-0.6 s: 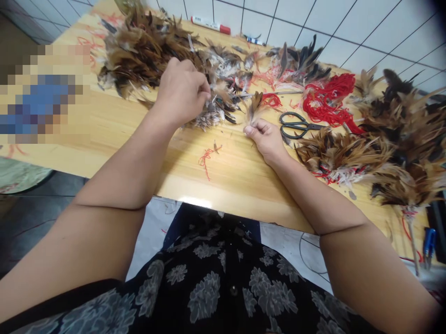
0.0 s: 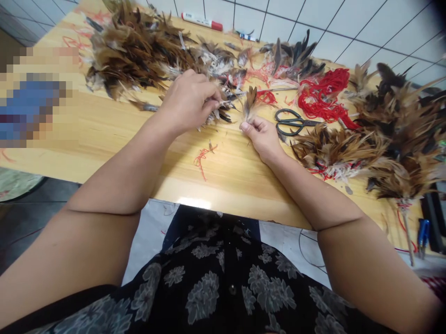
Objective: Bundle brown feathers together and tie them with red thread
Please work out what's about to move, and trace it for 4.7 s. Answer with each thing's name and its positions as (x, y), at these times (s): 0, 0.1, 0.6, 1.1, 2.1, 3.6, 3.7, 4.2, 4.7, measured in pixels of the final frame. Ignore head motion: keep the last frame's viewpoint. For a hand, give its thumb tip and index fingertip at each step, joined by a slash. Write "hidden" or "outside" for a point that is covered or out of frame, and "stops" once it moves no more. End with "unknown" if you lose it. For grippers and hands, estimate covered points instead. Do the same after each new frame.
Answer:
small bundle of brown feathers: (249, 105) (249, 104) (244, 109) (245, 108) (240, 112) (256, 98) (257, 96) (254, 99) (244, 108)
left hand: (220, 107)/(217, 108) (224, 112)/(225, 112) (231, 124)/(227, 127) (222, 112)/(235, 107) (255, 131)/(236, 128) (228, 106)/(215, 100) (228, 120)/(225, 119) (229, 123)/(235, 128) (235, 125)/(227, 125)
right hand: (228, 119)/(245, 132) (228, 118)/(245, 132) (222, 127)/(244, 134) (221, 126)/(244, 134) (219, 131)/(241, 136) (243, 108)/(247, 127) (244, 108)/(247, 125) (242, 109)/(243, 127) (226, 120)/(240, 132)

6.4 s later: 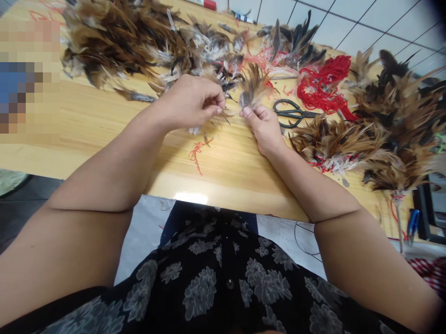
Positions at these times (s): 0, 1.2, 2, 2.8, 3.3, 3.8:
small bundle of brown feathers: (252, 88) (244, 96) (265, 79) (249, 90) (243, 95) (241, 99)
left hand: (216, 115)/(214, 109) (225, 103)/(220, 100) (215, 109)/(216, 105) (231, 109)/(233, 116) (230, 112)/(232, 118) (234, 117)/(230, 120)
right hand: (234, 100)/(240, 117) (223, 111)/(243, 123) (245, 87)/(250, 108) (230, 100)/(242, 120) unknown

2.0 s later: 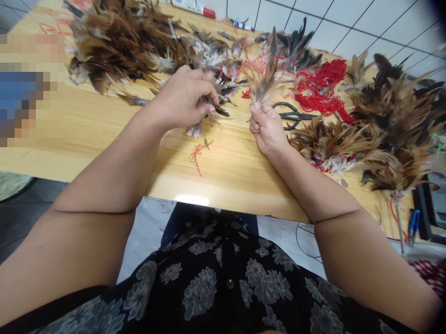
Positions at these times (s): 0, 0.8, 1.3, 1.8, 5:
small bundle of brown feathers: (263, 83) (247, 94) (241, 99) (239, 102) (248, 94)
left hand: (215, 113)/(215, 109) (230, 112)/(232, 119) (228, 115)/(231, 121) (232, 120)/(230, 122) (213, 99)/(212, 97)
right hand: (243, 91)/(248, 111) (229, 104)/(241, 122) unknown

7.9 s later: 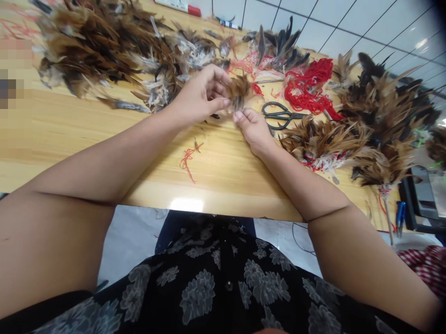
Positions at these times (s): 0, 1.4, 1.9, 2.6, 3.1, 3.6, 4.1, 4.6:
small bundle of brown feathers: (238, 94) (241, 93) (232, 96) (223, 81) (225, 86) (223, 82) (231, 97) (241, 86)
right hand: (221, 105)/(232, 122) (220, 109)/(230, 118) (216, 109)/(233, 126) (220, 113)/(225, 122) (216, 114)/(226, 124) (224, 108)/(226, 113) (220, 111)/(233, 123) (228, 92)/(239, 115)

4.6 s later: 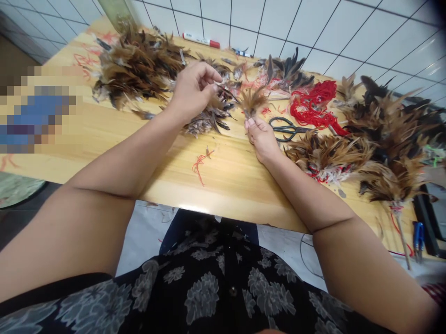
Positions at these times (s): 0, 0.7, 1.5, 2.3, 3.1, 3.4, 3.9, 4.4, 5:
small bundle of brown feathers: (250, 103) (255, 101) (244, 110) (256, 100) (247, 106) (244, 109) (243, 111) (256, 100) (255, 101)
left hand: (220, 93)/(218, 84) (220, 92)/(208, 90) (242, 113)/(231, 109) (222, 107)/(209, 103) (232, 126)/(226, 126) (228, 124)/(231, 128) (235, 121)/(226, 117) (224, 118)/(216, 118) (229, 111)/(217, 105)
right hand: (239, 108)/(247, 128) (245, 106)/(249, 127) (229, 118)/(235, 129) (242, 110)/(244, 126) unknown

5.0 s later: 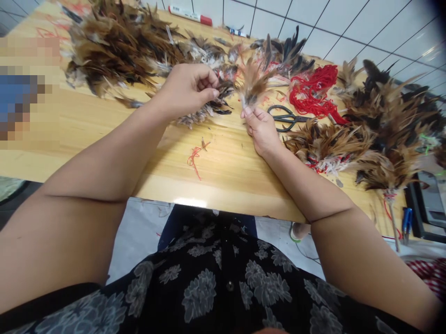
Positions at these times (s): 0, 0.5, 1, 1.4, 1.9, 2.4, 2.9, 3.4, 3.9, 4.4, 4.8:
small bundle of brown feathers: (253, 86) (243, 95) (243, 98) (252, 87) (250, 89) (245, 94) (242, 97) (254, 87) (252, 89) (246, 92) (240, 99)
left hand: (224, 98)/(212, 91) (244, 115)/(229, 109) (239, 112)/(230, 109) (231, 111)/(231, 105) (233, 120)/(226, 117) (239, 108)/(232, 101) (253, 118)/(248, 104) (220, 112)/(217, 106) (223, 111)/(215, 102) (225, 112)/(221, 103) (234, 115)/(229, 116)
right hand: (237, 95)/(240, 118) (224, 103)/(235, 121) (227, 110)/(233, 122) (234, 96)/(240, 117) (233, 99)/(242, 118) (227, 103)/(236, 119) (220, 108)/(235, 121) (233, 97)/(241, 116) (230, 98)/(241, 116) (228, 103)/(240, 120) (221, 112)/(232, 124)

